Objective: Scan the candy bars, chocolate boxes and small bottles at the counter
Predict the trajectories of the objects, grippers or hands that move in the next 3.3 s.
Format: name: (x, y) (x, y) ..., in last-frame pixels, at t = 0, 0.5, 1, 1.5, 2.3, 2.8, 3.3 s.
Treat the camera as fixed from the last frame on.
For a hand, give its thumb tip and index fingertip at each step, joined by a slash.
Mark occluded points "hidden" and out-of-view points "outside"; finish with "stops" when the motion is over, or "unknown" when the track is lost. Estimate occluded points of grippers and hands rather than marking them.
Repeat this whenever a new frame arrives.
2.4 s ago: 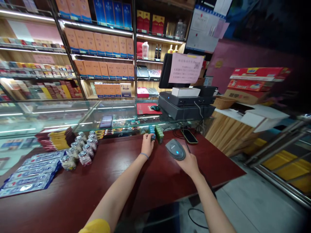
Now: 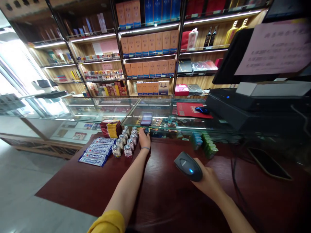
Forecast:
gray handheld barcode scanner: (188, 166) (190, 166) (206, 156) (241, 153) (218, 154) (180, 171) (182, 169)
small blue candy pack: (146, 131) (146, 131) (159, 135) (159, 135) (159, 135) hidden hidden
small blue candy pack: (197, 143) (197, 143) (198, 143) (199, 143) (170, 141) (151, 141) (150, 141)
left hand: (148, 134)/(146, 129) (148, 134)/(144, 128) (162, 136)/(159, 131) (199, 150)/(199, 138) (172, 142)/(168, 133) (151, 141)/(149, 134) (151, 141)/(146, 135)
right hand: (193, 174)/(189, 164) (194, 172)/(191, 163) (204, 162)/(206, 155) (236, 161)/(240, 153) (214, 161)/(213, 156) (186, 178)/(182, 168) (188, 176)/(184, 168)

